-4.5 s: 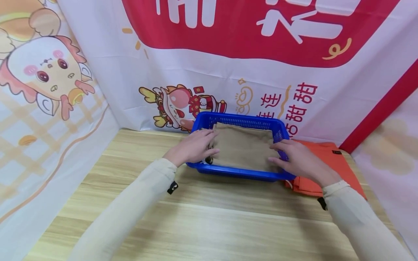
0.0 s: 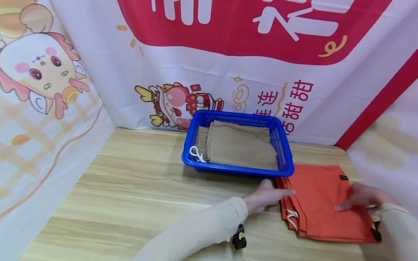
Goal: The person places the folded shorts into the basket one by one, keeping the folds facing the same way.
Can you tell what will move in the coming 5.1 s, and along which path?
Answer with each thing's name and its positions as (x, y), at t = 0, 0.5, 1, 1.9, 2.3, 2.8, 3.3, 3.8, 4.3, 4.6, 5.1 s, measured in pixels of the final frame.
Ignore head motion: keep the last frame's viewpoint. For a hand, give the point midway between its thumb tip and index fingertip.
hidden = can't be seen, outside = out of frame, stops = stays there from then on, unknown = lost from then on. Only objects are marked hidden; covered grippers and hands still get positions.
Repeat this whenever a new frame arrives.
folded orange shorts: (323, 201) (326, 213) (329, 215) (339, 215) (325, 204) (301, 191) (280, 179) (264, 163) (255, 145) (253, 136) (250, 120)
left hand: (280, 187) (285, 191) (290, 191) (317, 200) (300, 189) (272, 174) (245, 163) (227, 146) (218, 126) (215, 116) (215, 100)

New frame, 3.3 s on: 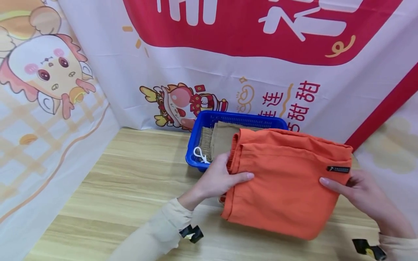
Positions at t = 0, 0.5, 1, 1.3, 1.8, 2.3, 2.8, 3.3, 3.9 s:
folded orange shorts: (285, 182) (268, 165) (260, 147) (258, 138) (255, 121) (251, 124) (250, 132) (247, 136) (244, 141)
left hand: (249, 165) (231, 148) (222, 128) (219, 117) (219, 101) (220, 106) (220, 115) (220, 118) (214, 128)
right hand: (316, 179) (302, 167) (293, 150) (290, 136) (286, 111) (280, 113) (274, 121) (271, 125) (272, 137)

